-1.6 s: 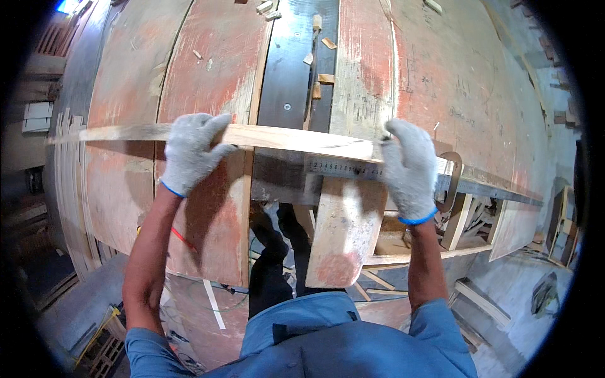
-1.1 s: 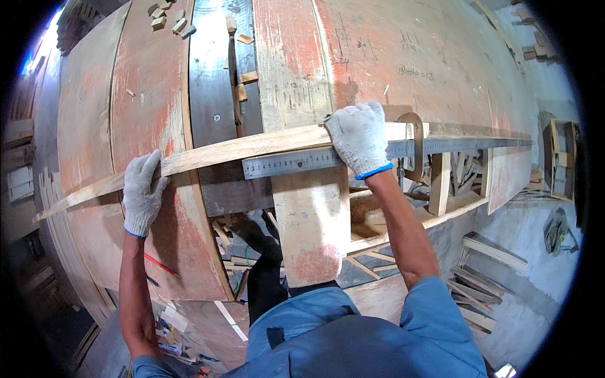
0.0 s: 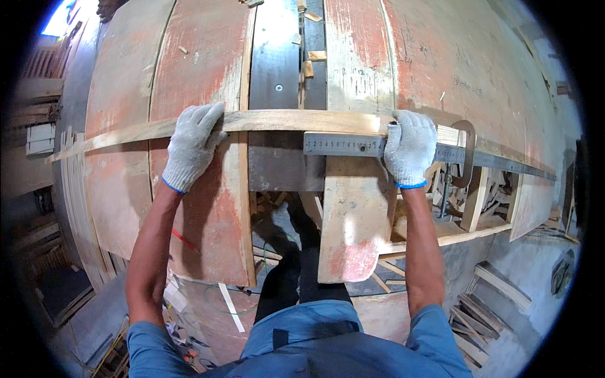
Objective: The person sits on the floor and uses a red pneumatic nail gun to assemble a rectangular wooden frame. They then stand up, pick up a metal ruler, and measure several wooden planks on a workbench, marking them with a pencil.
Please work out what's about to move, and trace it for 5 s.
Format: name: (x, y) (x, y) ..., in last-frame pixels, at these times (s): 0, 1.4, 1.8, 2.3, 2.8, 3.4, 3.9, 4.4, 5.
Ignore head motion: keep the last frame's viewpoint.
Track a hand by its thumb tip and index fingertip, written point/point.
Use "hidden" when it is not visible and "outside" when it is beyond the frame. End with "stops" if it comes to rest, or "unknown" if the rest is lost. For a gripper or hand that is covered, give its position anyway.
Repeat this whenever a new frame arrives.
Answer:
long wooden plank: (189, 125) (135, 156) (132, 161) (144, 168) (186, 124) (225, 122) (231, 127) (219, 104) (144, 101)
short wooden piece: hidden (367, 63) (404, 295) hidden hidden hidden hidden hidden hidden
sliding saw table with metal ruler fence: (373, 170) (382, 124) (377, 127) (377, 146) (378, 176) (378, 176) (378, 172) (376, 149) (378, 109)
left hand: (216, 133)/(221, 104) (213, 204)/(218, 184) (181, 188)/(185, 167) (199, 190)/(203, 167) (257, 145)/(258, 99) (201, 136)/(202, 114) (206, 136)/(204, 127) (210, 115)/(210, 102) (210, 100)/(209, 88)
right hand: (394, 125)/(397, 115) (398, 41)/(407, 62) (447, 127)/(445, 135) (388, 108)/(399, 116) (370, 129)/(373, 127) (375, 125)/(385, 126) (389, 129)/(395, 132) (396, 108)/(397, 103) (390, 60)/(395, 69)

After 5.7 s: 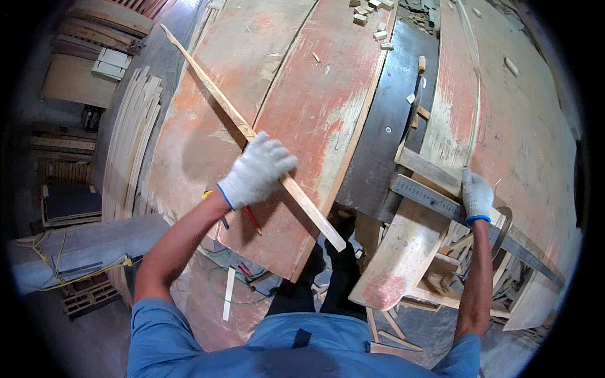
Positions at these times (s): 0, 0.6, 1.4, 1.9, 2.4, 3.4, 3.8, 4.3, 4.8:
long wooden plank: (242, 126) (259, 125) (331, 128) (352, 148) (336, 134) (281, 118) (265, 128) (266, 128) (289, 163)
short wooden piece: hidden hidden hidden hidden hidden (445, 134) (435, 172) (419, 314) hidden
sliding saw table with metal ruler fence: (430, 222) (431, 223) (431, 223) (431, 223) (431, 215) (447, 178) (435, 214) stops
left hand: (281, 173)/(289, 167) (261, 128)/(269, 116) (314, 130)/(316, 117) (314, 143)/(323, 131) (321, 136)/(325, 122) (306, 148)/(316, 139) (286, 171)/(302, 156) (286, 166)/(299, 143) (316, 188)/(314, 178)
right hand: (466, 169)/(469, 185) (467, 289)/(471, 284) (447, 178)/(447, 182) (442, 191)/(449, 197) (450, 183)/(454, 184) (462, 139)/(466, 150) (460, 157)/(461, 173) (459, 293)/(453, 305) (402, 258)/(397, 247)

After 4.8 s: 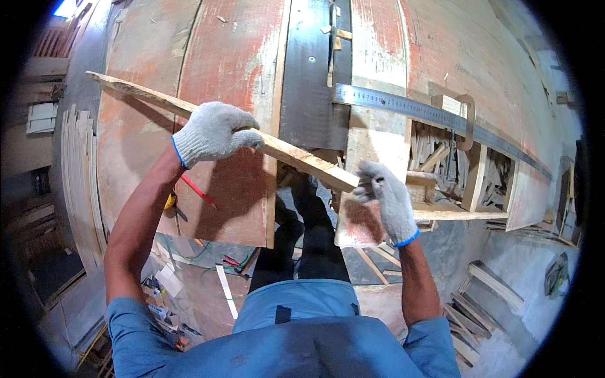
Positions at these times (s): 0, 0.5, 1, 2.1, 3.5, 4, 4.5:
long wooden plank: (217, 121) (231, 88) (227, 57) (230, 56) (193, 84) (226, 85) (272, 79)
left hand: (254, 137)/(250, 129) (251, 107)/(251, 88) (278, 68)/(269, 56) (280, 61)/(270, 50) (263, 82)/(254, 72) (302, 87)/(304, 73) (247, 92)/(252, 75)
right hand: (373, 181)/(363, 173) (363, 132)/(365, 127) (374, 79)/(382, 78) (367, 71)/(378, 70) (434, 30)/(423, 39) (358, 78)/(357, 80) (408, 86)/(410, 88)

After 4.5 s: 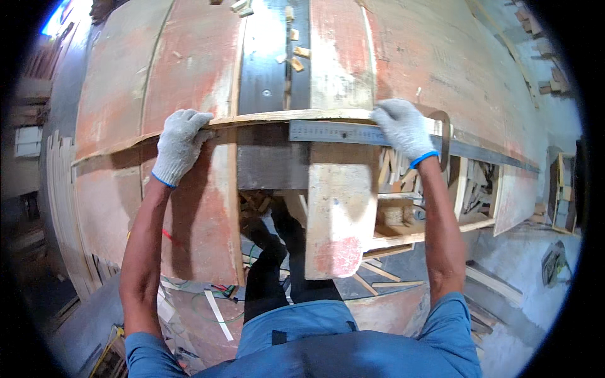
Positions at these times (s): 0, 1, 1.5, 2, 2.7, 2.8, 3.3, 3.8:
long wooden plank: (227, 121) (235, 104) (165, 89) (155, 160) (172, 158) (176, 162) (214, 149) (258, 88)
short wooden piece: hidden hidden (329, 71) (341, 91) (409, 234) (408, 256) hidden hidden
sliding saw table with metal ruler fence: (357, 159) (356, 148) (348, 112) (345, 126) (355, 132) stops
left hand: (206, 133)/(208, 117) (227, 112)/(232, 98) (233, 84)/(231, 78) (240, 203)/(243, 190) (241, 196)/(247, 180) (242, 196)/(247, 179) (224, 167)/(227, 130) (183, 111)/(185, 96)
right hand: (373, 111)/(377, 111) (362, 105)/(365, 107) (358, 74)/(364, 78) (368, 83)/(376, 90) (431, 204)/(436, 214) (426, 227)/(429, 229) (338, 180)/(337, 177) (380, 92)/(388, 82)

